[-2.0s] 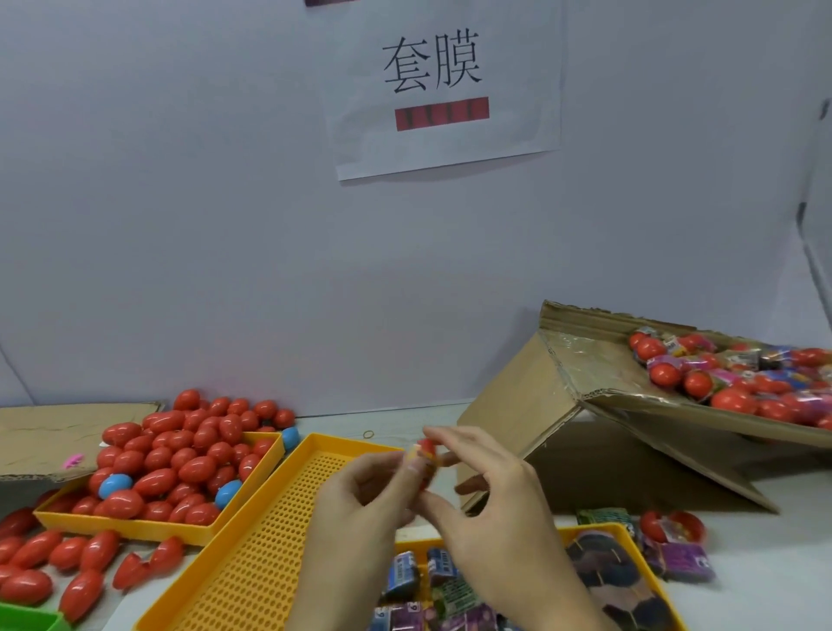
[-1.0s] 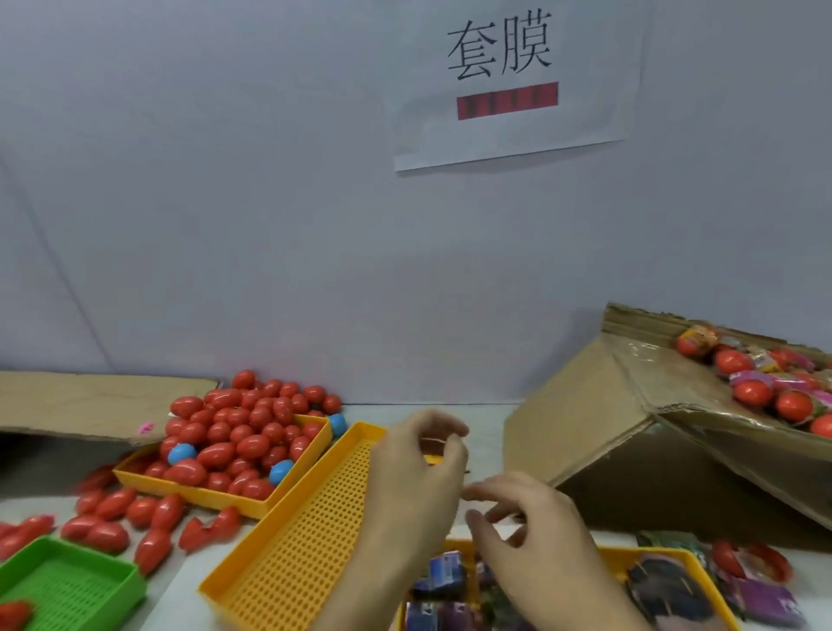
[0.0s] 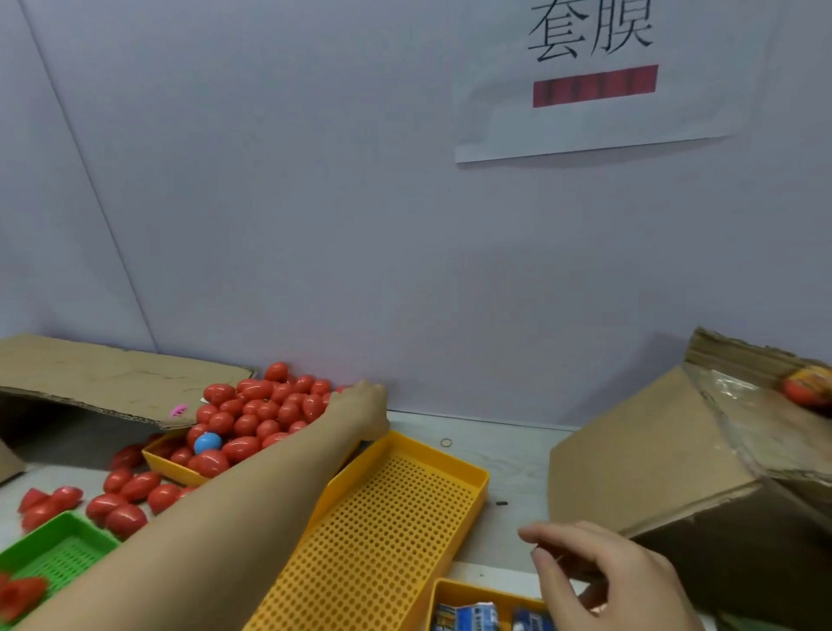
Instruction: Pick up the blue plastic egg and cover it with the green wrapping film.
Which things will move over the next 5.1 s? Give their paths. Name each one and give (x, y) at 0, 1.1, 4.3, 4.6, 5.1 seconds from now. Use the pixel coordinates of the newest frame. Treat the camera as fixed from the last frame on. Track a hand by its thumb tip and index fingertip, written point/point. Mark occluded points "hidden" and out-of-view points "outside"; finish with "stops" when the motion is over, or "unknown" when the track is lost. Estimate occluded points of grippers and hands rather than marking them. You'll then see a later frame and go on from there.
blue plastic egg: hidden (474, 515) (441, 480) (429, 479) (437, 480)
left hand: (373, 420)/(375, 409) (469, 503)/(496, 487) (441, 480)/(467, 480) (446, 485)/(424, 468) (452, 487)/(430, 467)
right hand: (521, 563)/(509, 558) (532, 537)/(517, 529) (498, 525)/(456, 522) (522, 612)/outside outside/(508, 610)

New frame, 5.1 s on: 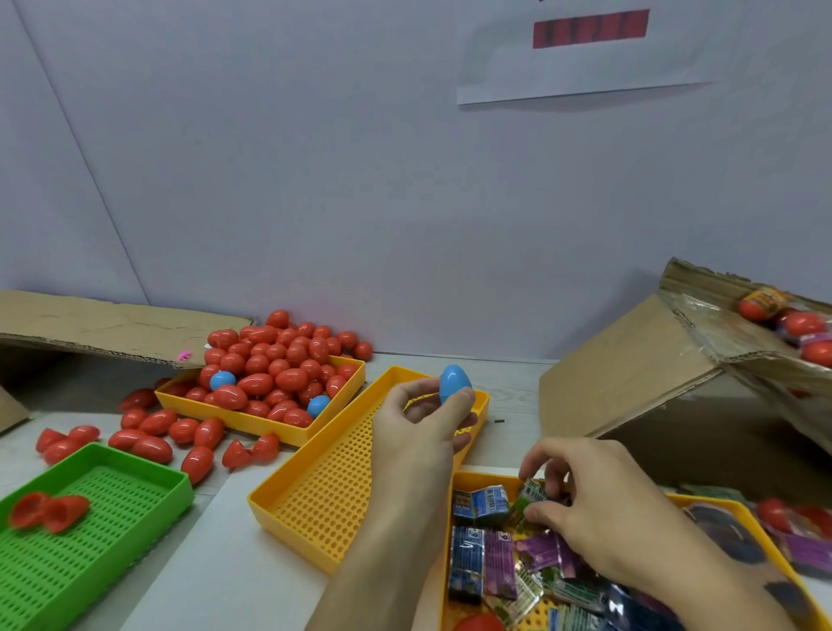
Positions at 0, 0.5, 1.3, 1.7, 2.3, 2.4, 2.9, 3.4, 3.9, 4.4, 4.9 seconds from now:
blue plastic egg: (455, 385) (466, 398) (475, 426) (479, 430) (490, 438) (495, 440) (482, 427) (482, 426) (483, 430) (471, 425) (471, 424)
green wrapping film: (529, 501) (531, 454) (540, 414) (534, 414) (539, 418) (551, 423) (552, 418) (546, 413) (550, 438) (521, 421) (520, 418)
left hand: (470, 387)/(447, 375) (469, 393)/(471, 377) (530, 410)/(528, 424) (531, 417)/(534, 439) (545, 425)/(541, 447) (549, 432)/(545, 437) (552, 411)/(542, 430) (556, 420)/(538, 431) (543, 422)/(530, 444) (521, 412)/(513, 432) (518, 407)/(513, 420)
right hand: (510, 506)/(517, 483) (526, 445)/(538, 460) (553, 404)/(537, 429) (564, 392)/(541, 406) (559, 403)/(544, 401) (559, 405)/(545, 403) (554, 405)/(548, 404) (552, 404)/(544, 405) (571, 400)/(559, 400) (550, 408)/(537, 401) (547, 410)/(532, 419)

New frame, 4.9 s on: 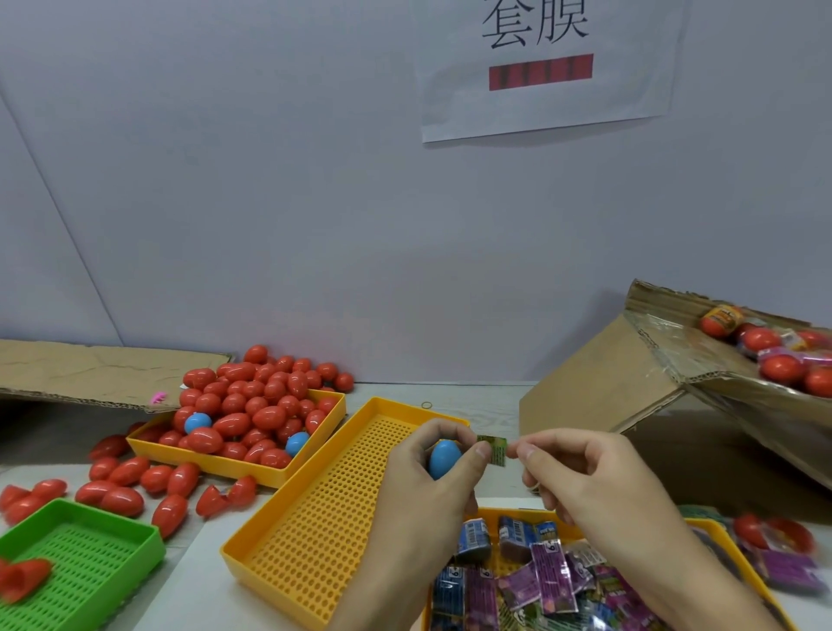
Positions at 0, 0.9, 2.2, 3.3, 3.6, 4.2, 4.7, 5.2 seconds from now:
blue plastic egg: (445, 459) (457, 462) (445, 457) (447, 455) (439, 448) (457, 441) (484, 448) (482, 451)
green wrapping film: (493, 450) (510, 451) (493, 447) (500, 445) (504, 443) (528, 436) (524, 436) (508, 440)
left hand: (490, 439)/(485, 453) (509, 448)/(501, 459) (489, 440)/(492, 445) (496, 437)/(498, 440) (486, 422)/(491, 444) (468, 442)/(479, 424) (501, 446)/(495, 423) (511, 448)/(500, 429)
right hand: (519, 440)/(504, 450) (521, 423)/(526, 489) (498, 446)/(485, 453) (509, 432)/(502, 436) (520, 428)/(514, 433) (543, 418)/(539, 420) (534, 422)/(528, 422) (517, 434)/(509, 435)

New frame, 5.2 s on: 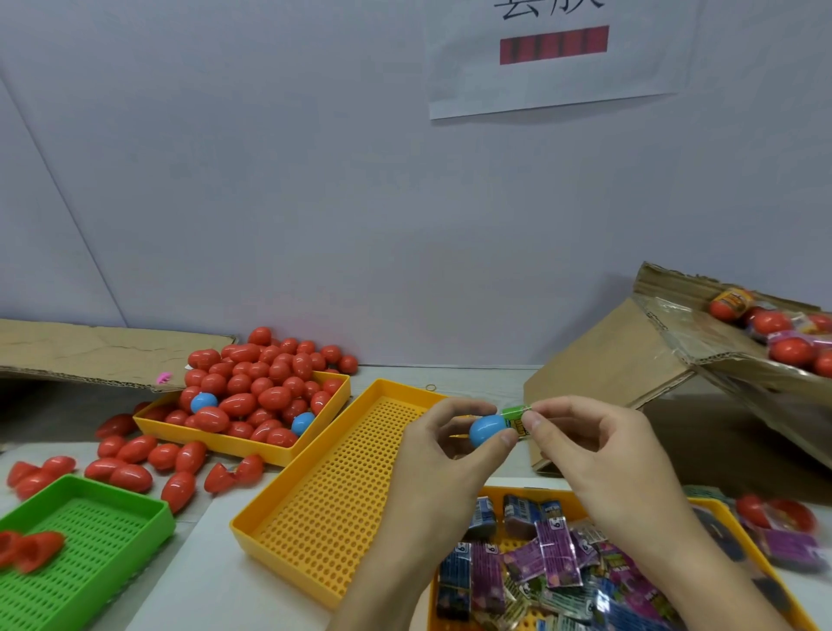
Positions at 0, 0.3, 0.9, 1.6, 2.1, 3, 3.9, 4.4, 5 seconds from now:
blue plastic egg: (490, 429) (485, 426) (505, 434) (504, 431) (504, 432) (496, 422) (503, 428) (506, 426) (507, 421)
left hand: (519, 427)/(508, 409) (510, 426)/(497, 401) (534, 456)/(511, 421) (532, 432)/(518, 416) (534, 440)/(517, 410) (517, 421)/(509, 408) (502, 408)/(498, 415) (496, 411)/(490, 420) (494, 399)/(518, 407)
right hand: (525, 414)/(517, 414) (519, 419)/(513, 412) (543, 406)/(522, 398) (541, 413)/(521, 414) (538, 415)/(520, 416) (516, 423)/(511, 403) (514, 427)/(510, 402) (483, 452)/(501, 388) (487, 450)/(509, 382)

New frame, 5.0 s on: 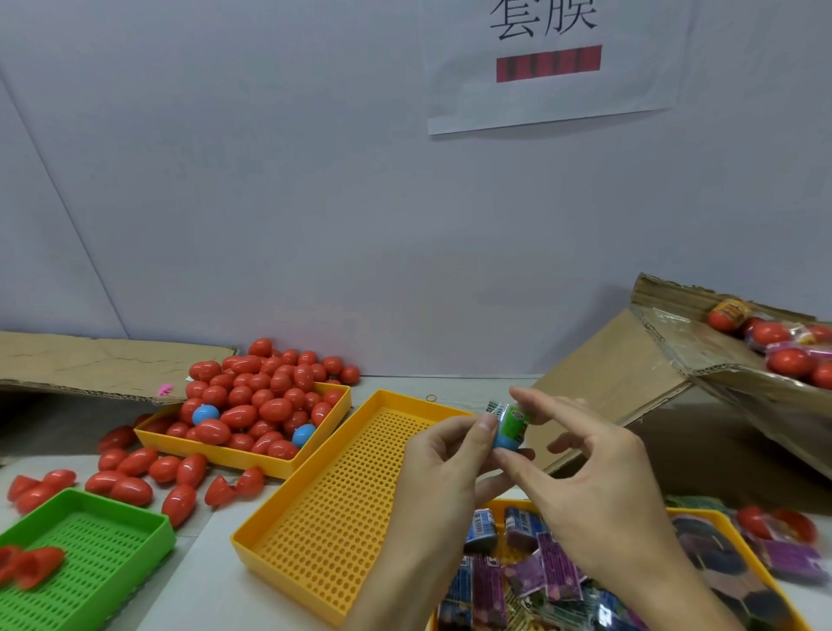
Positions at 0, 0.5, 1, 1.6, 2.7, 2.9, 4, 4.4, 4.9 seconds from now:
green wrapping film: (508, 422) (505, 422) (507, 427) (507, 431) (499, 433) (495, 435) (492, 437) (504, 443) (506, 412)
left hand: (494, 411)/(518, 419) (476, 403)/(531, 433) (501, 405)/(538, 444) (504, 412)/(540, 429) (476, 408)/(527, 437) (471, 410)/(518, 434) (472, 416)/(523, 435) (489, 414)/(511, 431) (491, 414)/(515, 425)
right hand: (488, 463)/(508, 395) (487, 463)/(506, 388) (487, 462)/(503, 395) (486, 467)/(497, 388) (482, 466)/(495, 393) (478, 473)/(492, 403) (479, 474)/(491, 403) (478, 459)/(496, 400) (508, 437)/(503, 393)

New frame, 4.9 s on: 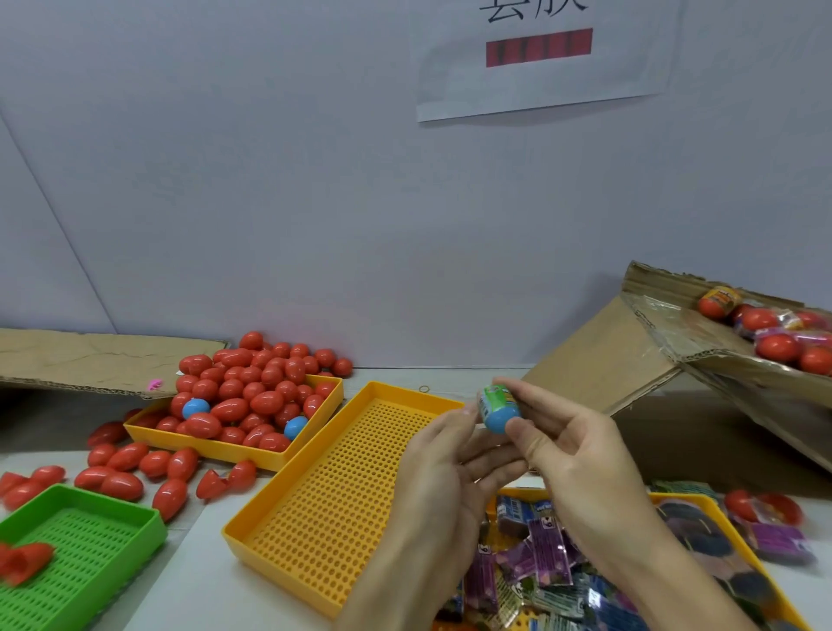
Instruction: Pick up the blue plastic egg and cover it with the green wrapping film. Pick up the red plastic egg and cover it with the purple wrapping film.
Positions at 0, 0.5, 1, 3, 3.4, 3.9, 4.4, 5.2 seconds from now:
blue plastic egg: (499, 410) (504, 409) (492, 434) (728, 321) stops
green wrapping film: (497, 401) (502, 400) (491, 431) (732, 315) stops
red plastic egg: (342, 367) (342, 367) (342, 367) (342, 367) hidden hidden hidden (442, 421)
left hand: (481, 403)/(505, 413) (488, 397)/(502, 409) (480, 408)/(510, 428) (575, 315)/(571, 291) (349, 357)/(352, 347) (341, 363)/(346, 353) (342, 355)/(340, 336) (450, 428)/(459, 409)
right hand: (499, 426)/(493, 381) (513, 423)/(490, 381) (475, 449)/(469, 394) (511, 440)/(503, 452) (494, 451)/(475, 439) (505, 447)/(490, 438) (510, 439)/(499, 428) (519, 480)/(511, 493)

